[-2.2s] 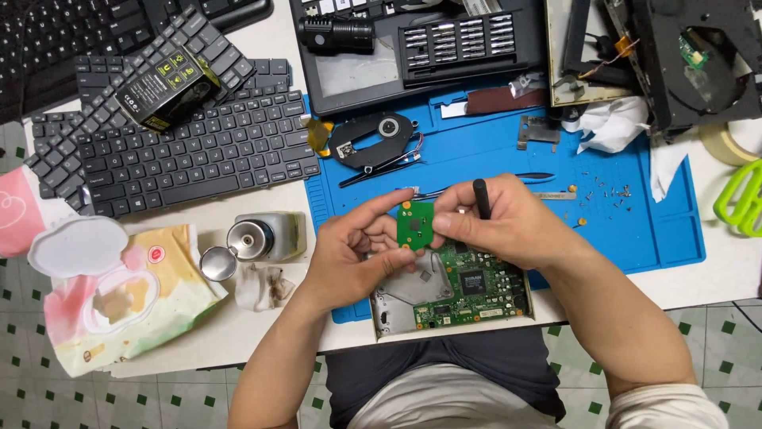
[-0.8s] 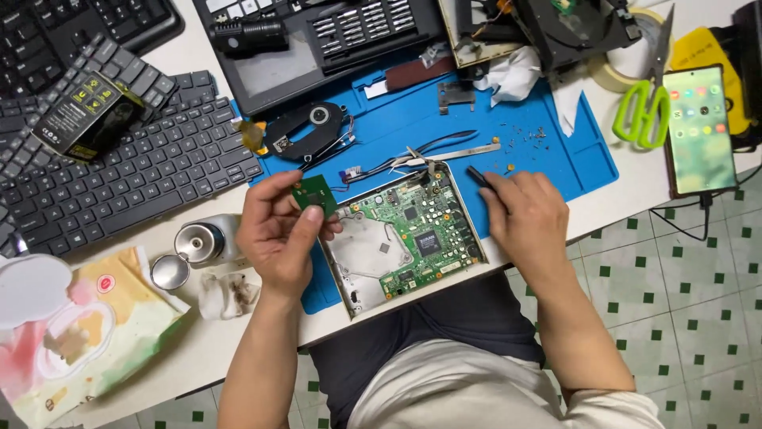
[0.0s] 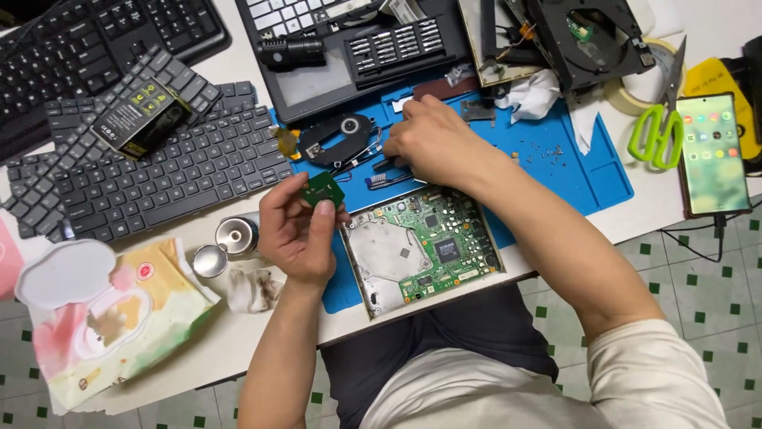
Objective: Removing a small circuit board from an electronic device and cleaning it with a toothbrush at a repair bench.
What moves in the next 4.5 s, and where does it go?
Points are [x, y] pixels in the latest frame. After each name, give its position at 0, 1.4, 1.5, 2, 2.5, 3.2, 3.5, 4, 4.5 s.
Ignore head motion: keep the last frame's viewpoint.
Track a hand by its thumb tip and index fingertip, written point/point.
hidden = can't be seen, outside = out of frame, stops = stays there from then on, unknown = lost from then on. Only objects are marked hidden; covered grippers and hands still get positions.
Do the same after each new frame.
small green circuit board: [323, 191] [356, 174] [358, 177] [362, 177] [363, 179] [368, 185] [368, 185] stops
black precision screwdriver: [388, 164] [398, 138] stops
white and dark blue toothbrush: [407, 175] [422, 168] [428, 157] [427, 168] [437, 169] [458, 133] [457, 144] [433, 165] [433, 161]
left hand: [324, 204]/[303, 176] [351, 192]/[345, 161] [355, 194]/[351, 164] [358, 198]/[349, 165] [357, 197]/[351, 167] [363, 200]/[360, 170] [363, 200]/[361, 172] [363, 198]/[358, 165] [375, 204]/[362, 159]
right hand: [400, 159]/[402, 158] [431, 157]/[436, 159] [442, 143]/[437, 148] [447, 146]/[438, 156] [444, 143]/[440, 144] [469, 105]/[463, 109] [480, 118]/[457, 125] [444, 141]/[440, 146] [446, 138]/[442, 147]

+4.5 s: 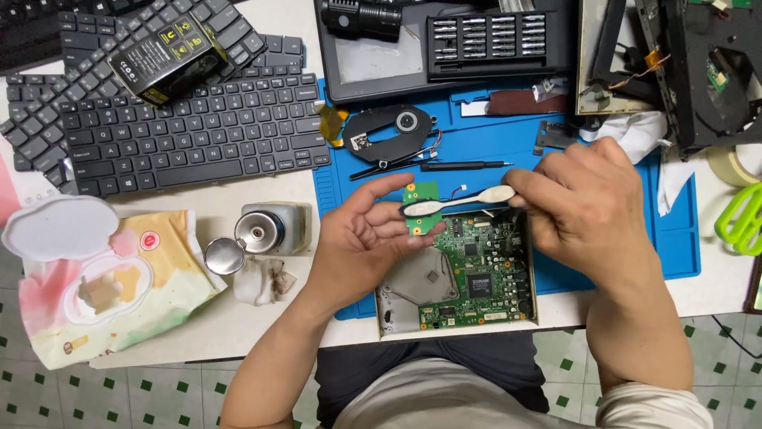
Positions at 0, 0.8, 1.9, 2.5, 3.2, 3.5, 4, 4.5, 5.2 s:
small green circuit board: [421, 206] [422, 203] [428, 209] [428, 201] [427, 192] [425, 196] [428, 201] [426, 201] [422, 193]
white and dark blue toothbrush: [495, 194] [512, 197] [516, 183] [326, 229] [507, 163] [513, 183] [512, 194] [527, 185] [531, 194]
left hand: [422, 236]/[420, 181] [420, 233]/[413, 179] [418, 226]/[419, 182] [421, 212]/[418, 171] [425, 223]/[415, 166] [425, 225]/[412, 169] [430, 233]/[420, 180] [426, 228]/[416, 177] [425, 223]/[414, 172]
right hand: [524, 176]/[515, 185] [535, 183]/[528, 183] [566, 185]/[540, 175] [378, 214]/[375, 223] [529, 174]/[532, 162] [537, 182]/[536, 180] [542, 180]/[542, 195] [560, 173]/[549, 181] [553, 194]/[555, 191]

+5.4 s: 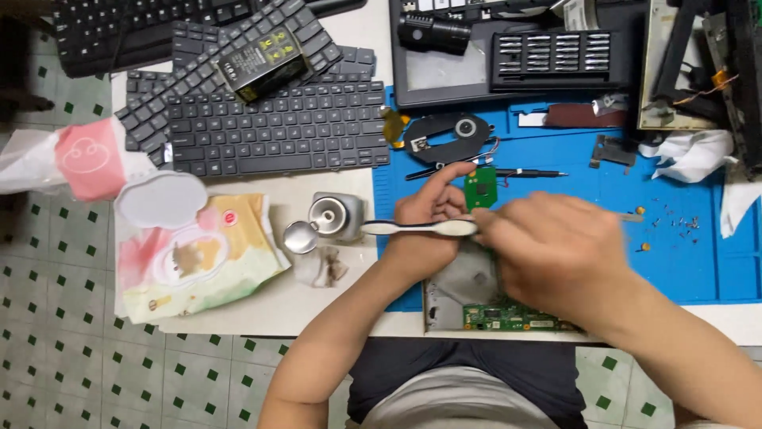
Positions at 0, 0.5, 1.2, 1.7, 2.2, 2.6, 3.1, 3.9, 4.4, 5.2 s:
small green circuit board: [481, 188] [481, 178] [481, 177] [484, 199] [488, 208] [487, 207] [482, 200] stops
white and dark blue toothbrush: [455, 228] [402, 219] [417, 209] [580, 168] [597, 167] [576, 187] [562, 200] [602, 175] [597, 172] [567, 181]
left hand: [465, 210]/[472, 169] [469, 220]/[479, 171] [461, 222]/[476, 171] [480, 228]/[476, 173] [483, 238]/[484, 184] [481, 236]/[485, 183] [476, 232]/[480, 178] stops
right hand: [502, 215]/[483, 224] [455, 224]/[446, 229] [462, 214]/[456, 218] [600, 169]/[598, 163] [638, 156]/[614, 162] [621, 179]/[588, 174] [617, 179]/[580, 183] [663, 167]/[624, 166] [639, 197]/[610, 159] [612, 173]/[586, 170]

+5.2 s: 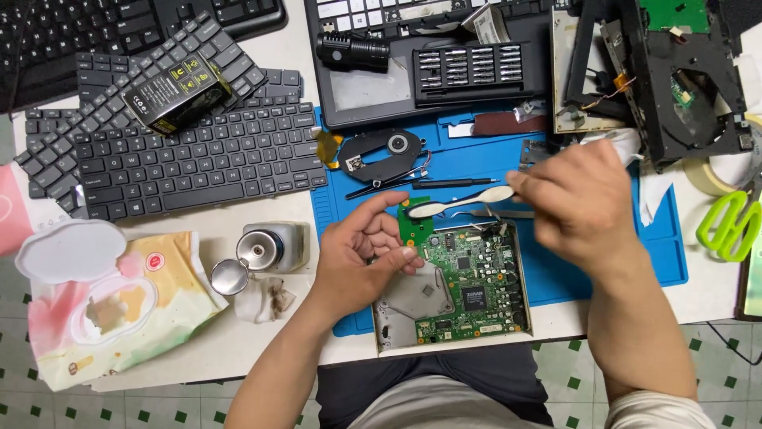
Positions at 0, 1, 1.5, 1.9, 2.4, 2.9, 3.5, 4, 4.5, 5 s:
white and dark blue toothbrush: [495, 194] [519, 187] [503, 207] [506, 199] [491, 207] [492, 206] [489, 221] [516, 191] [506, 186] [502, 195]
right hand: [534, 184]/[511, 183] [552, 176]/[536, 181] [540, 189]/[520, 197] [541, 184]/[526, 192] [536, 194]/[512, 190] [543, 195]/[512, 192] [535, 203]/[505, 206] [555, 185]/[534, 184] [550, 191]/[528, 184] [533, 208]/[518, 183]

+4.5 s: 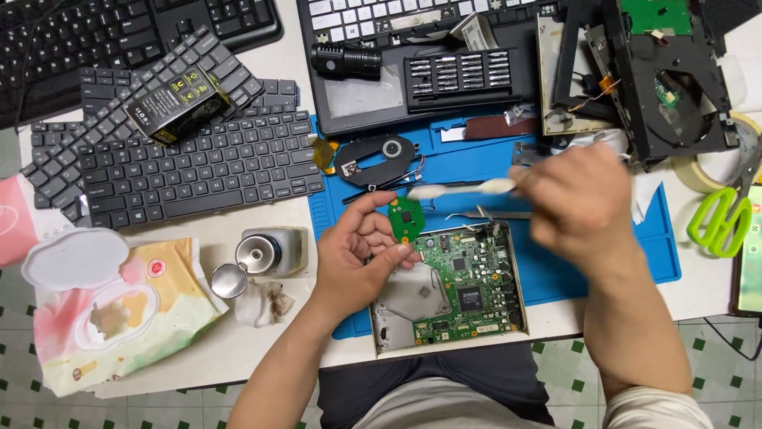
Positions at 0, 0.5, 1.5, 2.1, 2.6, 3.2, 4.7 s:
small green circuit board: [406, 218] [407, 221] [425, 245] [427, 276] [413, 253] [412, 247] [412, 255]
white and dark blue toothbrush: [497, 186] [491, 195] [489, 231] [453, 228] [496, 289] [492, 286] [453, 312]
left hand: [408, 247]/[394, 198] [411, 247]/[395, 198] [399, 248]/[453, 243] [406, 283]/[436, 242] [394, 271]/[429, 214] [392, 272]/[424, 215] [388, 283]/[426, 226]
right hand: [538, 190]/[518, 184] [522, 207]/[508, 183] [456, 237]/[459, 240] [442, 256]/[457, 270] [510, 307]/[509, 291] [504, 301]/[508, 294] [462, 326]/[467, 314]

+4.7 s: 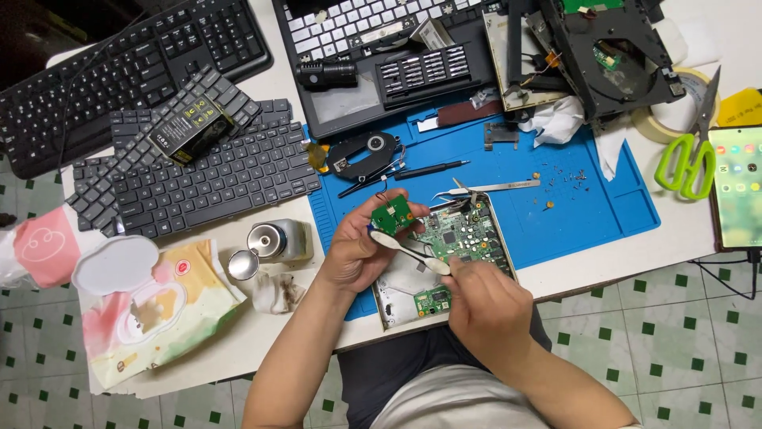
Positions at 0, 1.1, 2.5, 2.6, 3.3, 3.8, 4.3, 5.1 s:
small green circuit board: [392, 217] [384, 213] [382, 212] [381, 213] [380, 214] [376, 213] [372, 207] [373, 206]
white and dark blue toothbrush: [437, 266] [450, 251] [440, 259] [454, 244] [471, 246] [448, 219] [442, 180] [426, 203]
left hand: [371, 238]/[404, 194] [373, 234]/[394, 187] [366, 237]/[389, 188] [368, 233]/[391, 187] [355, 226]/[393, 187] [347, 221]/[392, 190] [343, 209]/[388, 185] [342, 210]/[388, 186]
right hand: [445, 276]/[450, 267] [461, 264]/[464, 262] [452, 266]/[450, 270] [462, 257]/[466, 251] [477, 259]/[485, 255] [458, 213]/[461, 212] [452, 173]/[463, 185] [438, 190]/[448, 204]

